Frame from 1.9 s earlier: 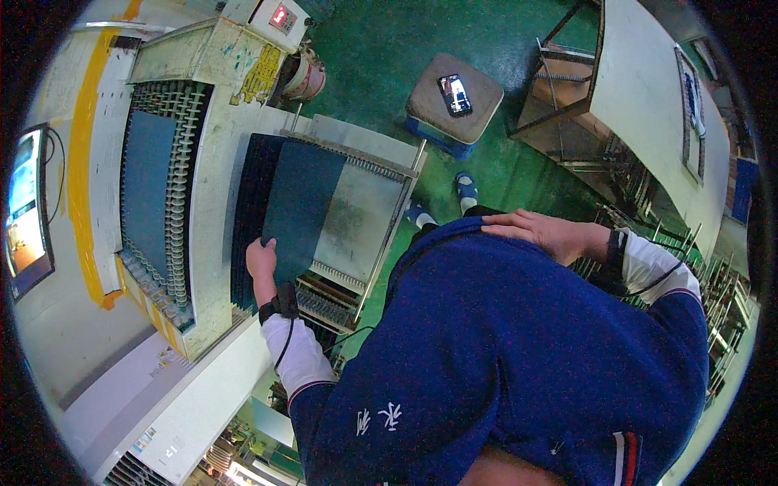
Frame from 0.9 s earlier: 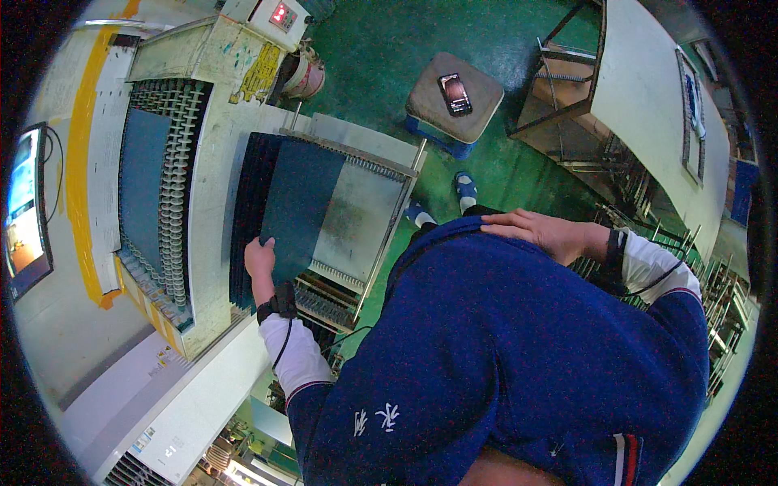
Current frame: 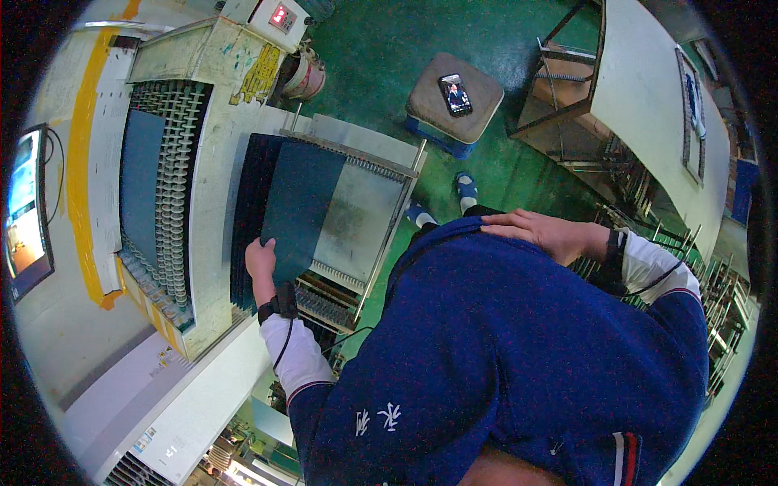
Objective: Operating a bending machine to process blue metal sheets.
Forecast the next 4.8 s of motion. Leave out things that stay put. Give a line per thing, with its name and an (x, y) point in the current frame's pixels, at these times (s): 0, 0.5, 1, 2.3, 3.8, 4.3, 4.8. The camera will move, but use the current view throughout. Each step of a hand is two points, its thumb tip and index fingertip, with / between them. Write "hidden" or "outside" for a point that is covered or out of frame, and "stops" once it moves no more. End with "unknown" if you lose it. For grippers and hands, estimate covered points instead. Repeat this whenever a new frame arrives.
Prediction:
blue metal sheet: (300, 208) (299, 207) (300, 208) (202, 237) (185, 202) (178, 205) (176, 205)
left hand: (272, 240)/(264, 240) (272, 240)/(265, 240) (271, 240)/(265, 241) (216, 315)/(216, 303) (206, 242)/(209, 229) (198, 240)/(203, 228) (194, 238)/(198, 225)
right hand: (531, 281)/(488, 230) (532, 281)/(488, 230) (538, 283)/(488, 228) (519, 264)/(464, 225) (516, 274)/(472, 227) (524, 287)/(478, 233) (522, 288)/(478, 235)

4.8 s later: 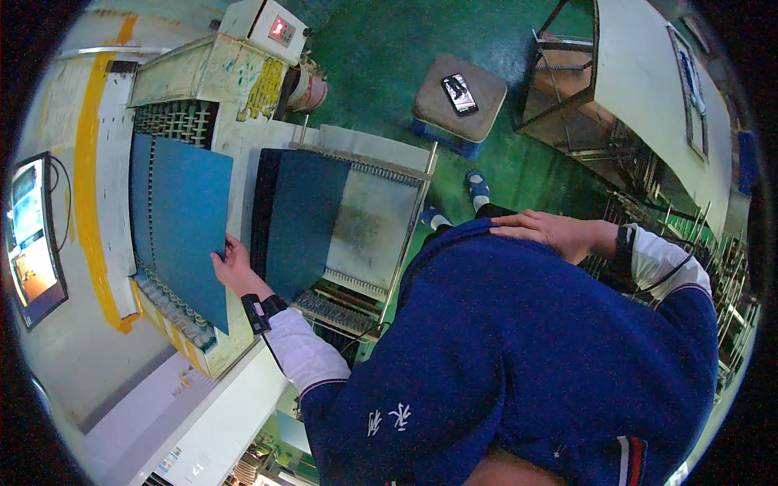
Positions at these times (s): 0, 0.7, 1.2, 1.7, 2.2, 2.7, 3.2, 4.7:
blue metal sheet: (191, 225) (185, 225) (181, 225) (173, 208) stops
left hand: (211, 256)/(214, 243) (209, 262)/(214, 247) (210, 262)/(215, 249) (264, 242)/(260, 238) (277, 247)/(264, 243) (284, 243)/(274, 243) stops
right hand: (544, 280)/(497, 231) (541, 283)/(494, 235) (537, 283)/(491, 235) (532, 277)/(490, 231) (541, 280)/(494, 231) (554, 278)/(512, 227) (568, 271)/(528, 218) (575, 268)/(543, 218)

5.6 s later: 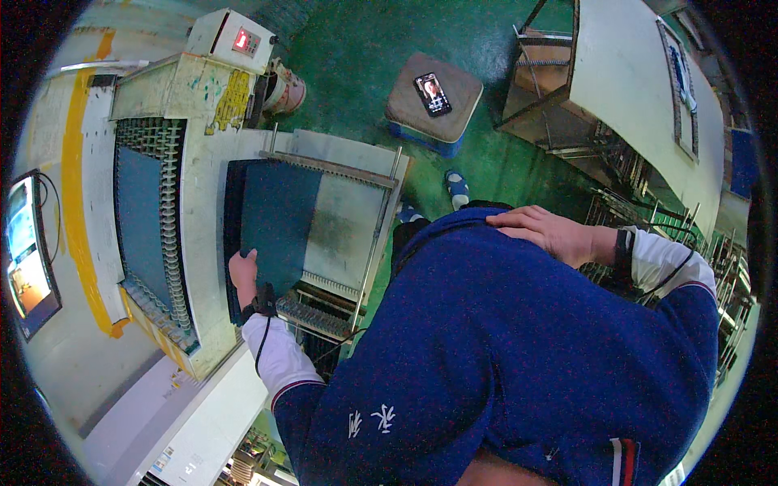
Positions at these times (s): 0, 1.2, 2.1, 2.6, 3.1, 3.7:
blue metal sheet: (277, 222) (266, 229) (199, 266) (197, 255) (194, 243) (187, 244)
left hand: (254, 251)/(245, 253) (238, 258)/(230, 262) (224, 341)/(221, 326) (229, 314)/(228, 303) (224, 289)/(227, 276) (219, 287)/(220, 276)
right hand: (535, 281)/(499, 234) (500, 277)/(464, 243) (502, 274)/(448, 239) (502, 276)/(457, 241) stops

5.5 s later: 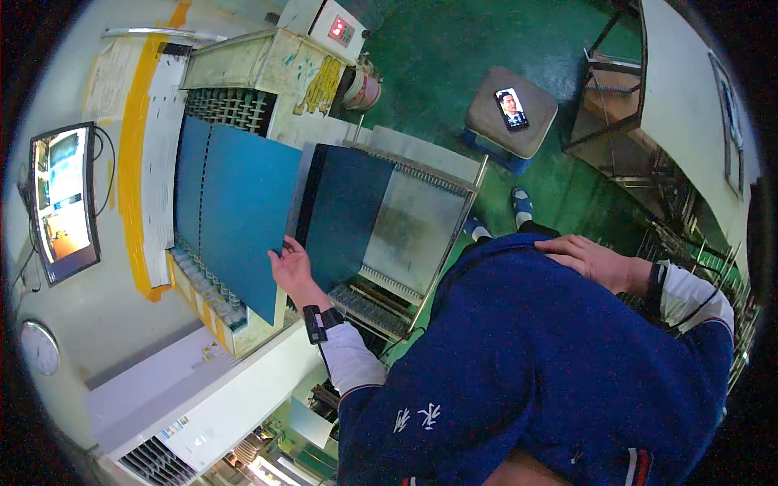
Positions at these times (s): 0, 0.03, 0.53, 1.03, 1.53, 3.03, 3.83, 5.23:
blue metal sheet: (249, 213) (249, 213) (243, 212) (239, 211) (237, 210) (219, 165) stops
left hand: (267, 253)/(271, 243) (267, 253)/(271, 242) (262, 251)/(269, 239) (257, 249)/(264, 235) (256, 245)/(261, 231) (315, 184)/(302, 188) (315, 188)/(302, 190) (314, 190)/(302, 193)
right hand: (569, 296)/(546, 257) (569, 296)/(546, 258) (571, 302)/(545, 261) (566, 304)/(541, 262) (554, 303)/(523, 261) (396, 39)/(396, 44) (368, 36)/(373, 41) (367, 39)/(371, 42)

